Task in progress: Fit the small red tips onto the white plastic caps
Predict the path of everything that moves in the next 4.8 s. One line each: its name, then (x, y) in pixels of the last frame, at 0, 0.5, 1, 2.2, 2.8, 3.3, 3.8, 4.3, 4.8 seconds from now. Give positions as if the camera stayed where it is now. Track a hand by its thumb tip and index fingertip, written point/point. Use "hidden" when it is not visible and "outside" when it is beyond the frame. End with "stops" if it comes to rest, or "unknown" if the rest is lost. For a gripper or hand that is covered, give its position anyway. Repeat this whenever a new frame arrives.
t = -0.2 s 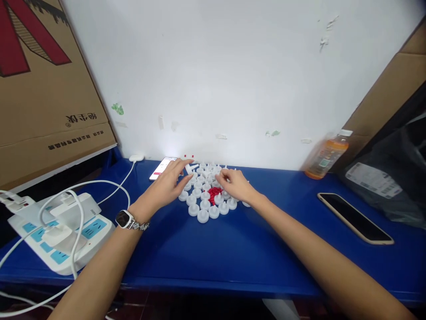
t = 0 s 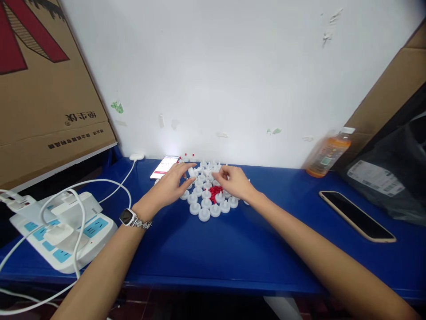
white plastic cap: hidden (192, 177) (183, 185) (172, 176) (177, 170) (177, 170) hidden hidden hidden
white plastic cap: hidden hidden hidden hidden (202, 179) (208, 176) (192, 173) (195, 175) (182, 178)
left hand: (196, 178)/(198, 165) (189, 182)/(186, 177) (183, 181)/(183, 183) (165, 177)/(165, 179) (208, 183)/(209, 175) (212, 182)/(212, 171) (197, 167)/(199, 175) (201, 181)/(200, 169) (173, 181)/(174, 182)
right hand: (213, 175)/(220, 181) (195, 174)/(194, 175) (190, 185)/(188, 187) (175, 174)/(173, 173) (207, 172)/(214, 182) (212, 168)/(221, 179) (217, 167)/(224, 179) (201, 170)/(201, 171) (186, 174)/(184, 175)

